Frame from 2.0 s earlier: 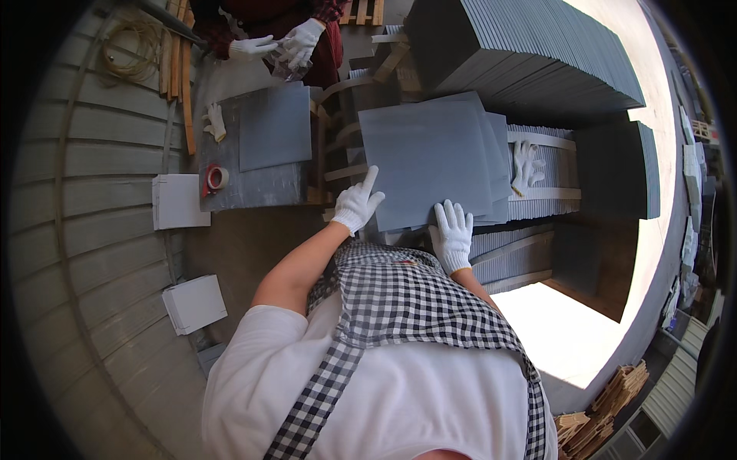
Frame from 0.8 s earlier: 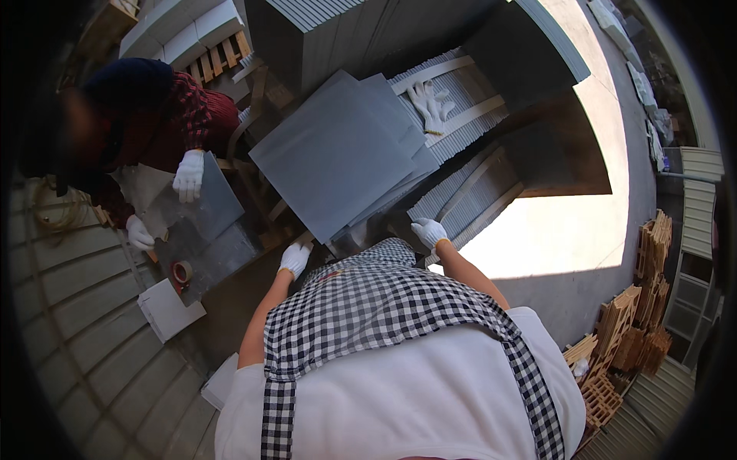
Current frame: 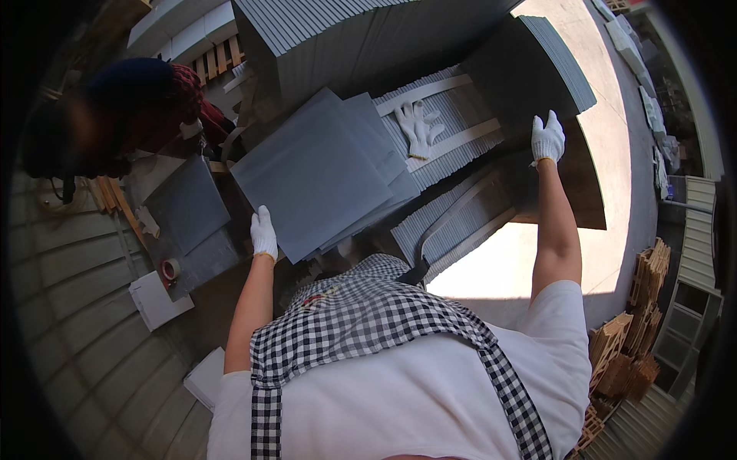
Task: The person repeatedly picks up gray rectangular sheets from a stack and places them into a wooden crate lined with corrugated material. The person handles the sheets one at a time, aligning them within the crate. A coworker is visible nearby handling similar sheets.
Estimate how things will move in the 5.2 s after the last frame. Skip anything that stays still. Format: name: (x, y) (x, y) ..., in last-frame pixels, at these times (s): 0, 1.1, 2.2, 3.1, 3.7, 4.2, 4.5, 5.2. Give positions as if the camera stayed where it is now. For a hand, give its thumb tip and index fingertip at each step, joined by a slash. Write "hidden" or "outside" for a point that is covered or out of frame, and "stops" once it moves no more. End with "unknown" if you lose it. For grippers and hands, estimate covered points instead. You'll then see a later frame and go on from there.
gray square tile with dark smudges: (518, 78) (514, 81) (479, 198) (310, 190) stops
loose white work glove: (417, 127) (417, 127) (417, 127) (417, 127) (417, 127) (413, 116) (266, 147) (297, 202)
left hand: (262, 204)/(261, 210) (265, 213)/(259, 222) (397, 177)/(398, 187) (258, 233)/(269, 244) (262, 235)/(274, 244) (260, 243)/(273, 248) (262, 245)/(285, 251) (250, 251)/(280, 255)
right hand: (539, 115)/(554, 109) (548, 82)/(557, 83) (546, 215)/(530, 212) (344, 177)/(368, 158) (388, 136)/(397, 116) (410, 124)/(412, 114) (277, 161)/(266, 147) (304, 231)/(299, 205)

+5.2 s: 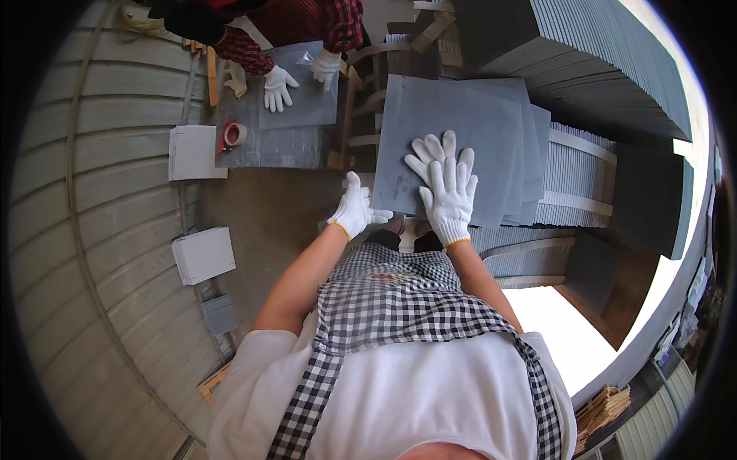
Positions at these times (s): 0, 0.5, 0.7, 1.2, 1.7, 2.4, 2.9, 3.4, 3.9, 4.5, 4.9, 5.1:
gray square tile with dark smudges: (443, 147) (443, 147) (443, 147) (443, 147) (443, 148) (454, 153) (523, 215) (576, 342) (579, 282) (583, 263) stops
loose white work glove: (438, 159) (576, 172) stops
left hand: (351, 170)/(370, 189) (354, 175)/(363, 197) (357, 188)/(360, 205) (356, 166)/(361, 184) (385, 134)/(383, 151) (398, 147)/(397, 161) (472, 215)/(466, 228) (545, 245)/(554, 224) (555, 224)/(575, 210) stops
right hand: (426, 189)/(438, 163) (569, 177)/(586, 168) (547, 196)/(558, 195) (473, 230)/(469, 227) (452, 228)/(445, 227) (467, 209)/(453, 197) (544, 274)/(541, 256) (579, 365)/(576, 362) (583, 304)/(583, 306) (588, 282)/(589, 285) (598, 287)/(603, 289) (604, 282)/(609, 283)

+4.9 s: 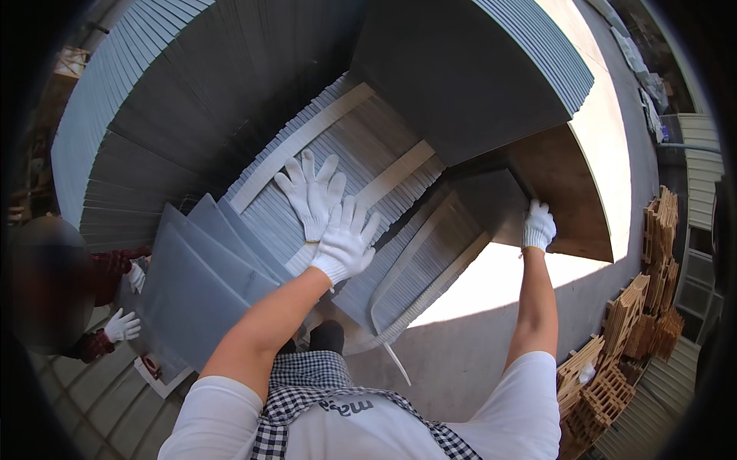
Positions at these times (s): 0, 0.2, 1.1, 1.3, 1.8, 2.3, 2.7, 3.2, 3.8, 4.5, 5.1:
gray square tile with pale streaks: (455, 78) (455, 78) (455, 78) (424, 62) (426, 62) (380, 84) (312, 254) (218, 311) (203, 309) (193, 321) (187, 325)
loose white work glove: (311, 191) (311, 191) (311, 191) (311, 191) (311, 191) (311, 191) (311, 191) (311, 191) (311, 191) (302, 189) (342, 159)
left hand: (372, 249)/(374, 213) (372, 249)/(374, 213) (308, 361)/(308, 345) (264, 363)/(262, 348) (249, 354)/(247, 341) (231, 352)/(229, 336) (229, 334)/(231, 314) (177, 332)/(199, 321) (182, 335)/(197, 337) (183, 339)/(197, 341) (212, 395)/(220, 396)
right hand: (526, 211)/(536, 206) (525, 206)/(533, 199) (507, 63)/(523, 34) (508, 63)/(521, 36) (504, 63)/(517, 43) (396, 98)/(417, 93) (343, 296)/(385, 261) (236, 308)/(263, 279) (220, 286)/(241, 259) (284, 215)/(287, 174) (334, 186)/(333, 165)

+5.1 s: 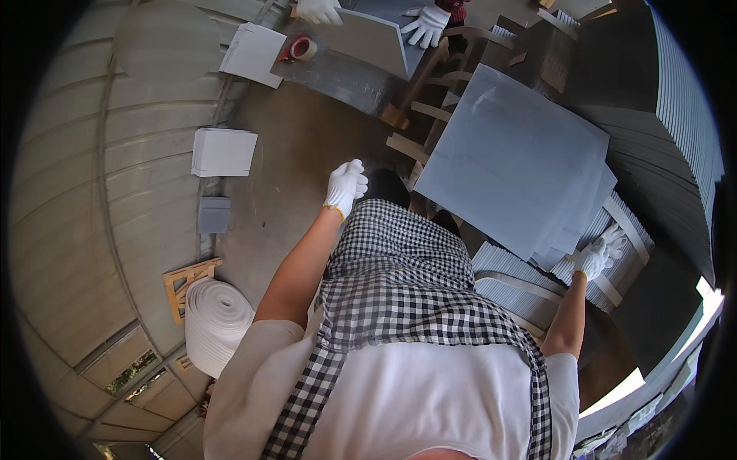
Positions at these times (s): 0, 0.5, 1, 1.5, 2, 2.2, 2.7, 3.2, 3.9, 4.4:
loose white work glove: (608, 245) (607, 243) (622, 248) (589, 172) (503, 89) (540, 116) (535, 168) (495, 165) (464, 200) (524, 124)
left hand: (357, 161)/(361, 171) (352, 113)/(354, 119) (411, 111)/(402, 117) (390, 121)/(391, 126) (386, 124)/(388, 132) (394, 112)/(396, 119) (374, 99)/(375, 95) (353, 94)/(360, 81) stops
right hand: (593, 243)/(603, 238) (598, 239)/(604, 238) (611, 259)/(618, 255) (581, 194)/(587, 189) (493, 80)/(510, 75) (521, 89)/(550, 92) (530, 138)/(561, 149) (497, 137)/(526, 146) (470, 172)/(496, 192) (517, 93)/(550, 103)

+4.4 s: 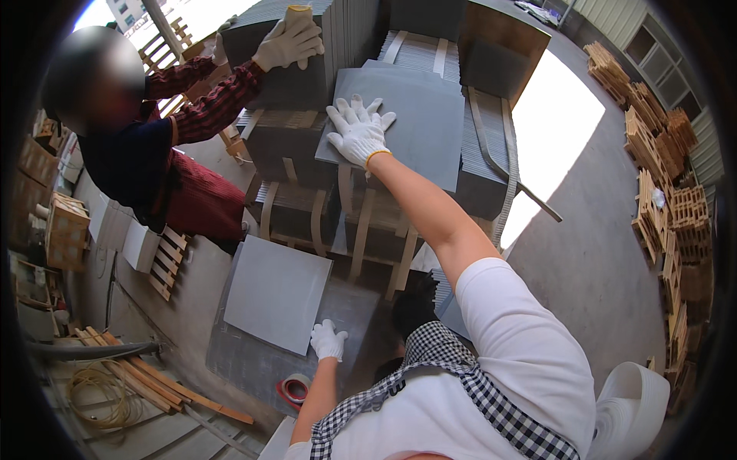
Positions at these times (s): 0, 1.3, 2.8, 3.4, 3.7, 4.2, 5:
loose white work glove: (362, 120) (497, 268) (488, 318) (477, 313) (482, 308) stops
left hand: (346, 336)/(331, 329) (339, 332)/(325, 326) (406, 382)/(396, 386) (402, 368)/(391, 372) (389, 344)/(381, 346) (349, 333)/(346, 336) (345, 332)/(348, 338)
right hand: (332, 136)/(334, 107) (514, 257)/(501, 251) (488, 324)/(488, 310) (475, 312)/(476, 307) (469, 320)/(470, 314) (441, 297)/(439, 290) (351, 145)/(352, 128)

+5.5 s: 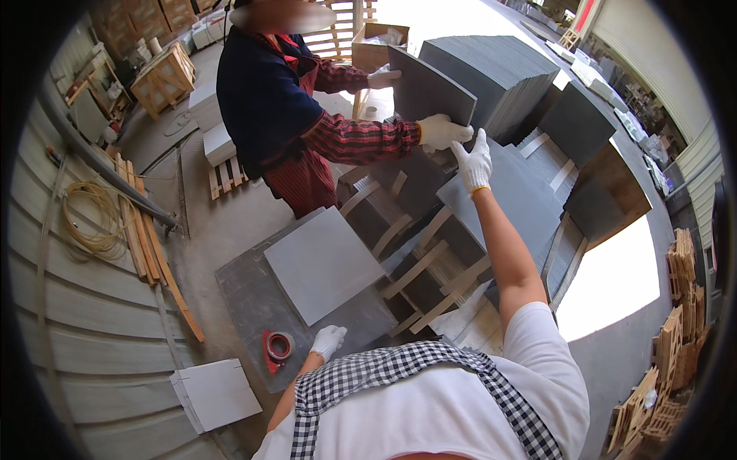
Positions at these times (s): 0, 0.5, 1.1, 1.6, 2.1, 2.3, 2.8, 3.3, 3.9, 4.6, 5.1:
plain gray square tile: (428, 98) (428, 98) (428, 98) (324, 259) (335, 272) (352, 302) (429, 426) outside outside (603, 376) (609, 275)
left hand: (344, 328)/(343, 336) (307, 298)/(313, 304) (274, 288)/(282, 291) (315, 290)/(316, 287) (323, 309)/(325, 299) (337, 351)/(339, 337) (389, 452)/(391, 434) outside outside (527, 383)/(521, 390) (553, 336)/(542, 338)
right hand: (454, 142)/(484, 130) (429, 161)/(410, 168) (362, 256)/(363, 267) (361, 269)/(355, 271) (360, 286)/(359, 279) (379, 332)/(375, 324) (433, 455)/(438, 444) outside outside (616, 378)/(614, 376) (634, 278)/(633, 278)

